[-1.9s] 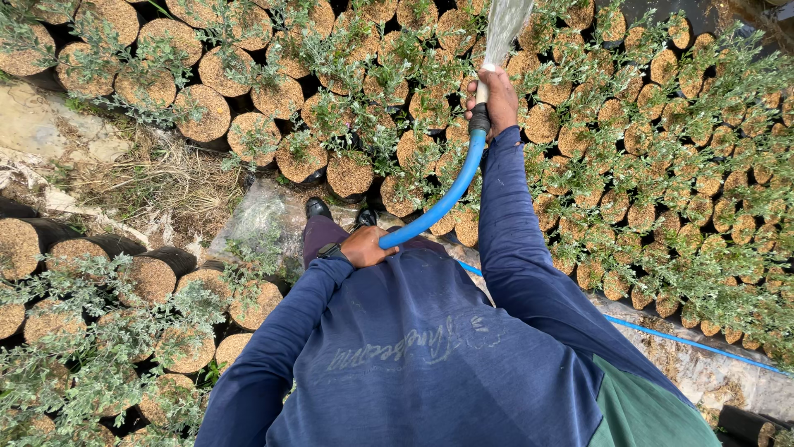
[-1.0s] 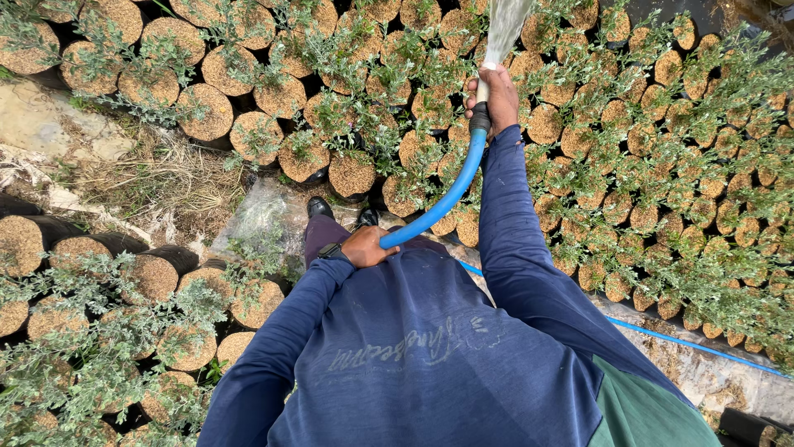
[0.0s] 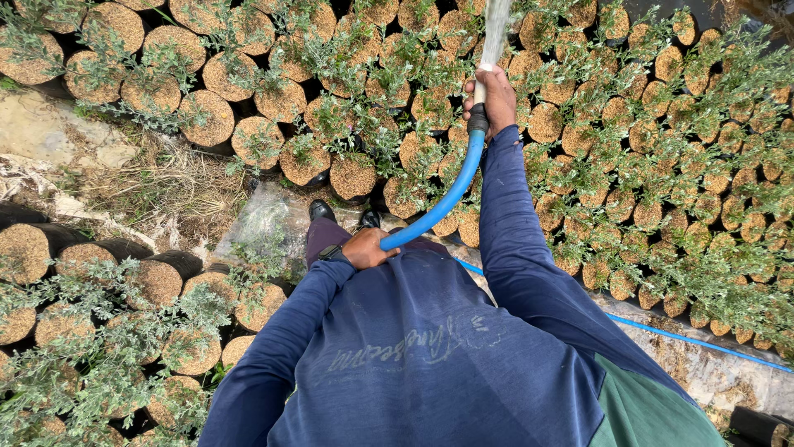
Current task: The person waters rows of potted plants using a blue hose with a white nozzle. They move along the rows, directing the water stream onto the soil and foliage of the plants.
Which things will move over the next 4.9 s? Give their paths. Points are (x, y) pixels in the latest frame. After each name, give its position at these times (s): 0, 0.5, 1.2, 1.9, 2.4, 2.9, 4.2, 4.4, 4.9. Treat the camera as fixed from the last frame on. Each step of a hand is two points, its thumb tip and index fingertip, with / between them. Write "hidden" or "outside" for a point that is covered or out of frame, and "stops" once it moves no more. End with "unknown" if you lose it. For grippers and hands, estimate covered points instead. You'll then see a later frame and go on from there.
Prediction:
right hand: (481, 74)/(481, 68) (482, 75)/(481, 70) (482, 76)/(481, 70) (477, 73)/(476, 68) (476, 73)/(476, 67) (476, 73)/(476, 67) (474, 75)/(473, 68) (475, 74)/(473, 68) (479, 85)/(476, 84)

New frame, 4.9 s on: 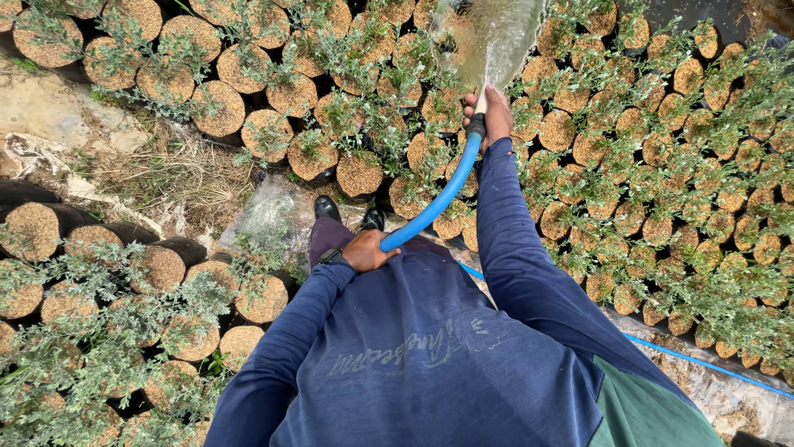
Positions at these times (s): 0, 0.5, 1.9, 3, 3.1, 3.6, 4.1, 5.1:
blue hose with white nozzle: (445, 197) (432, 192) (399, 181) (390, 181) (390, 181) (387, 181) (381, 194) (429, 177)
left hand: (399, 252)/(390, 251) (394, 255)/(383, 257) (383, 246)/(371, 253) (377, 242)/(365, 252) (376, 241)/(362, 255) (369, 237)/(358, 248) (353, 252)/(343, 259) (417, 237)/(403, 250)
right hand: (490, 88)/(487, 87) (464, 84)/(461, 83) (414, 69)/(415, 71) (403, 73)/(405, 76) (405, 74)/(406, 77) (411, 68)/(409, 72) (415, 97)/(417, 100) (461, 71)/(459, 74)

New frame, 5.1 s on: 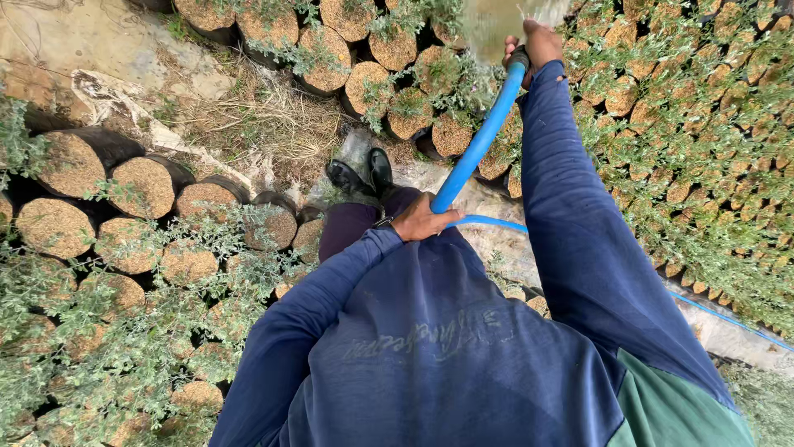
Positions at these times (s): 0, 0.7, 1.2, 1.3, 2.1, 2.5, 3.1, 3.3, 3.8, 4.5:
blue hose with white nozzle: (476, 149) (453, 147) (418, 156) (407, 155) (293, 101) (417, 145) (478, 138) (478, 125) (494, 120) (474, 124)
left hand: (460, 216)/(444, 227) (441, 206)/(430, 213) (414, 205)/(402, 221) (402, 204)/(392, 219) (267, 167)/(252, 183) (411, 197)/(390, 211) (395, 188)/(386, 181) (398, 179)/(389, 171) (420, 186)/(409, 189) (396, 196)/(389, 194)
right hand: (528, 24)/(524, 27) (509, 46)/(509, 52) (494, 65)/(493, 70) (486, 66)/(487, 72) (416, 16)/(416, 15) (490, 54)/(489, 56) unknown

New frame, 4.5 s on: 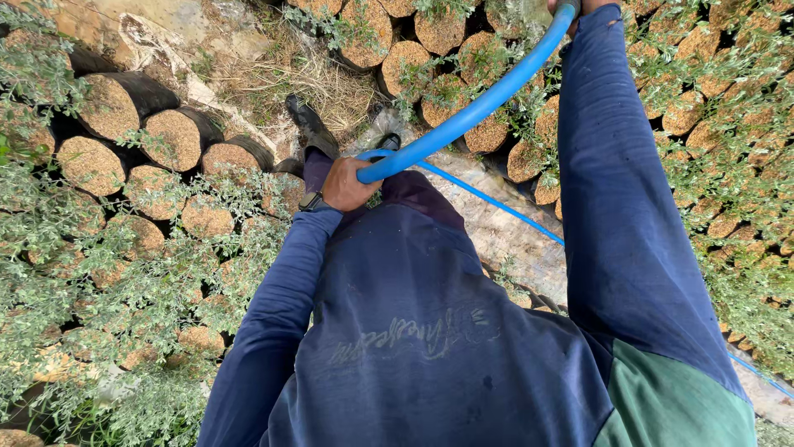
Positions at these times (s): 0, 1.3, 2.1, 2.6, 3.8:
blue hose with white nozzle: (476, 112) (433, 188) (428, 193) (421, 190) (426, 163)
left hand: (381, 180)/(375, 177) (346, 208)/(335, 212) (349, 209)/(329, 215) (348, 211)/(328, 217) (345, 203)/(335, 208)
right hand: outside (475, 83)/(472, 89) (460, 85)/(459, 94) (426, 68)/(424, 76) (484, 20)/(478, 28)

